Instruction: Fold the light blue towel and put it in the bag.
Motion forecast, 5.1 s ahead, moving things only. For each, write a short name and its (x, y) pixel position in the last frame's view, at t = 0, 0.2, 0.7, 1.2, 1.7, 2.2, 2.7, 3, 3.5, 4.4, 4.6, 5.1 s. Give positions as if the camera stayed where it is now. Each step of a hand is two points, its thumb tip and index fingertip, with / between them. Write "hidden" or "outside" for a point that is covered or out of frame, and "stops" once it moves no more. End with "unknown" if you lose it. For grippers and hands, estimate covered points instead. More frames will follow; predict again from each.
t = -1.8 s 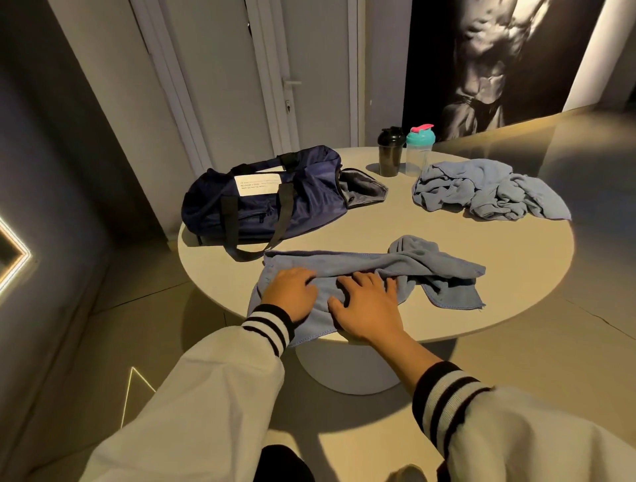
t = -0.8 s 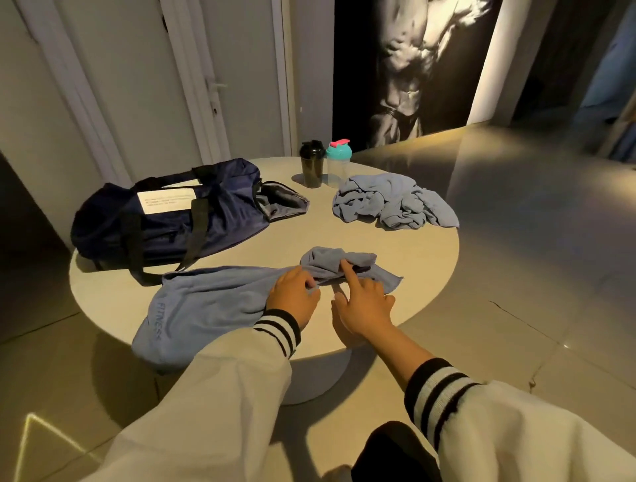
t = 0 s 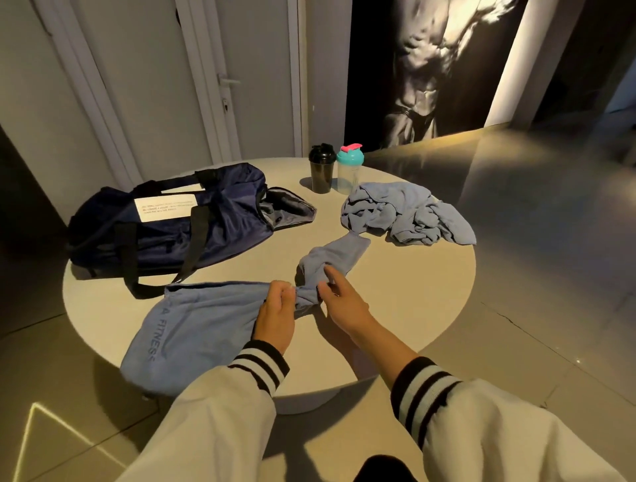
light blue towel: (248, 308) (255, 310) (268, 311) (256, 320) (257, 322) (266, 314) (270, 305) (270, 296) (286, 307) (243, 319) (249, 309) (300, 299)
left hand: (287, 286)/(291, 299) (307, 298)/(315, 300) (301, 317)/(290, 294) (318, 326)/(319, 307) (317, 321)/(313, 311) (332, 313)/(336, 324) (339, 309)/(328, 284) (332, 286)/(319, 265) (384, 323)/(385, 299) (281, 285)/(272, 269) (292, 318)/(280, 294) (344, 302)/(335, 278)
right hand: (318, 283)/(320, 269) (334, 293)/(324, 283) (373, 328)/(372, 316) (344, 330)/(343, 314) (372, 322)/(377, 315) (356, 313)/(355, 318) (362, 300)/(368, 286) (366, 295)/(369, 291) (422, 314)/(426, 313) (326, 307)/(314, 305) (332, 322)/(330, 316) (364, 303)/(365, 296)

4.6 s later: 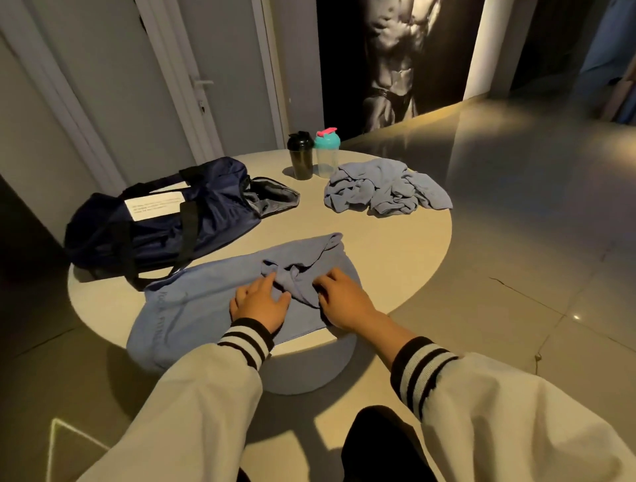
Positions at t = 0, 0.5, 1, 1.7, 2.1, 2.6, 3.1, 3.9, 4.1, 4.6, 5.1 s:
light blue towel: (243, 288) (290, 274) (278, 274) (278, 281) (274, 283) (272, 286) (265, 286) (288, 281) (294, 282) (303, 284) (307, 280)
left hand: (284, 291)/(271, 272) (331, 272)/(321, 253) (293, 289)/(291, 281) (221, 291)/(226, 281) (226, 328)/(227, 315) (218, 331)/(225, 318) (220, 285)/(227, 275) (237, 274)/(227, 259) (250, 280)/(238, 262) (263, 286)/(262, 277) (297, 304)/(314, 290)
right hand: (321, 291)/(319, 286) (349, 270)/(350, 265) (304, 280)/(296, 268) (278, 310)/(279, 293) (280, 321)/(268, 307) (247, 329)/(240, 315) (272, 283)/(282, 285) (246, 285)/(246, 271) (251, 284)/(252, 275) (276, 287)/(281, 280) (323, 288)/(325, 286)

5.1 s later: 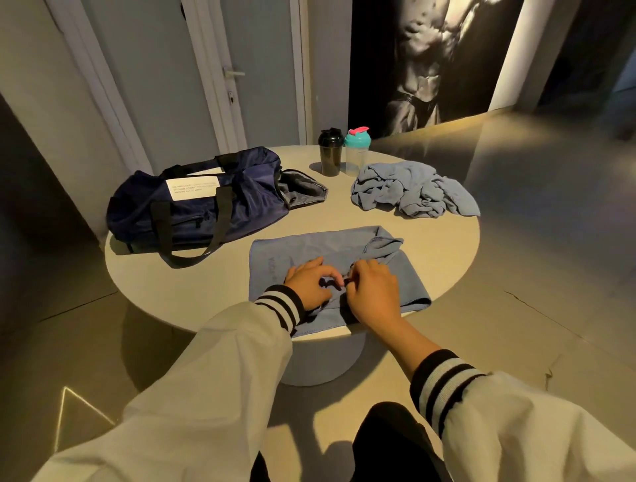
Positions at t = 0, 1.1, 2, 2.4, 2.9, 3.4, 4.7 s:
light blue towel: (338, 270) (336, 272) (327, 279) stops
left hand: (326, 293)/(344, 281) (287, 302)/(287, 286) (256, 303)/(262, 285) (256, 315)/(260, 293) (276, 319)/(285, 300) (339, 314)/(342, 313) (265, 260)/(258, 238)
right hand: (353, 280)/(355, 278) (294, 309)/(297, 297) (305, 318)/(302, 310) (311, 328)/(303, 324) (330, 327)/(323, 318) (380, 318)/(374, 312) (305, 263)/(307, 251)

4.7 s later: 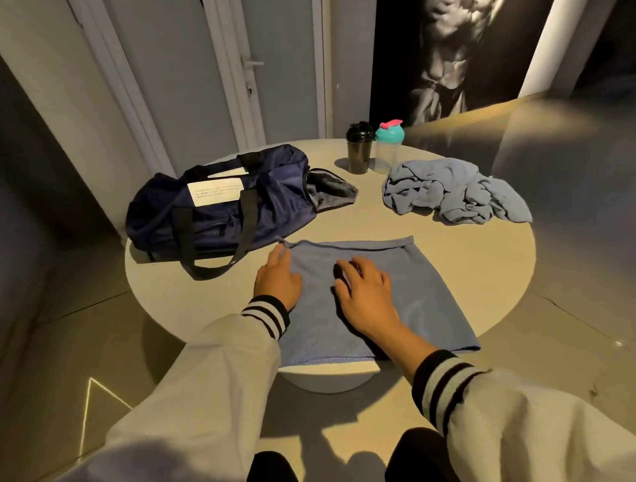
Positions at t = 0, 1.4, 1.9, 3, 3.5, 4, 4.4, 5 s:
left hand: (295, 272)/(286, 247) (305, 273)/(293, 251) (315, 268)/(312, 253) (386, 262)/(385, 243) (402, 260)/(398, 244) stops
right hand: (340, 279)/(342, 263) (317, 253)/(320, 250) (337, 265)/(340, 259) (392, 250)/(399, 240) (422, 242)/(418, 238) (427, 237)/(421, 233) (426, 234)/(430, 234) (419, 237)/(413, 231)

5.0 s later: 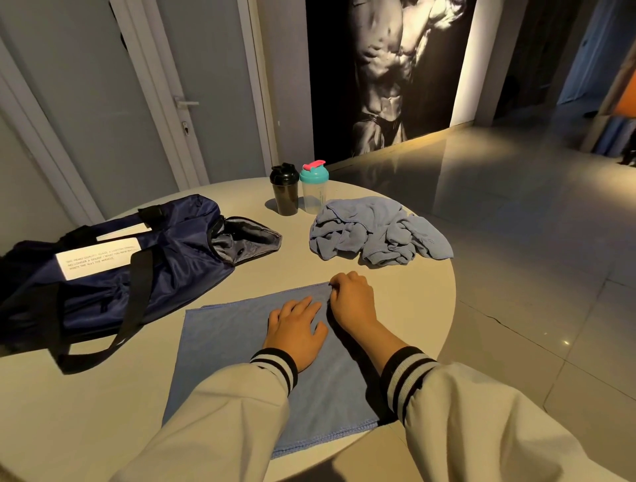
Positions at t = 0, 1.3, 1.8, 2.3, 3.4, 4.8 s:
light blue towel: (278, 358) (309, 372) (317, 368) (312, 368) (310, 367) (261, 384)
left hand: (322, 319)/(316, 297) (345, 283)/(350, 282) (337, 271)/(341, 272) (344, 279)/(344, 287) (323, 265)/(329, 263) (329, 403)/(335, 386)
right hand: (339, 288)/(334, 280) (353, 301)/(348, 299) (349, 300)/(344, 292) (349, 303)/(344, 286) (346, 301)/(342, 292) (370, 399)/(357, 378)

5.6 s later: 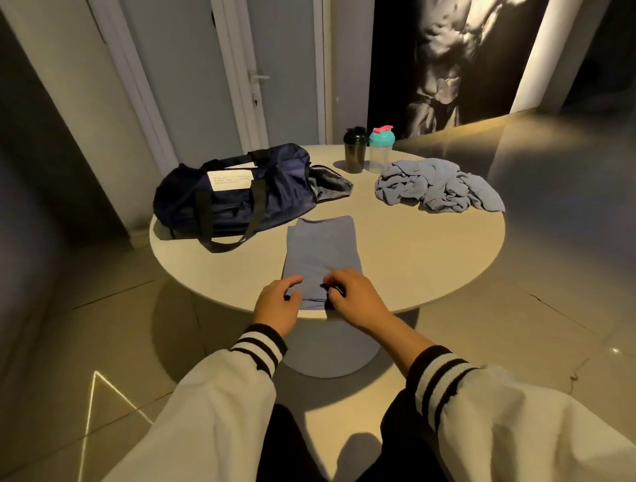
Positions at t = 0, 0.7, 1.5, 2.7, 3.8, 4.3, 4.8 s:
left hand: (297, 290)/(301, 276) (308, 305)/(304, 304) (299, 242)/(303, 239) (301, 287)/(309, 276) (295, 248)/(280, 246) (310, 250)/(297, 224) (296, 266)/(296, 246)
right hand: (332, 290)/(323, 283) (332, 296)/(327, 300) (326, 259)/(322, 250) (327, 283)/(327, 277) (345, 254)/(335, 247) (342, 253)/(345, 243) (333, 263)/(331, 244)

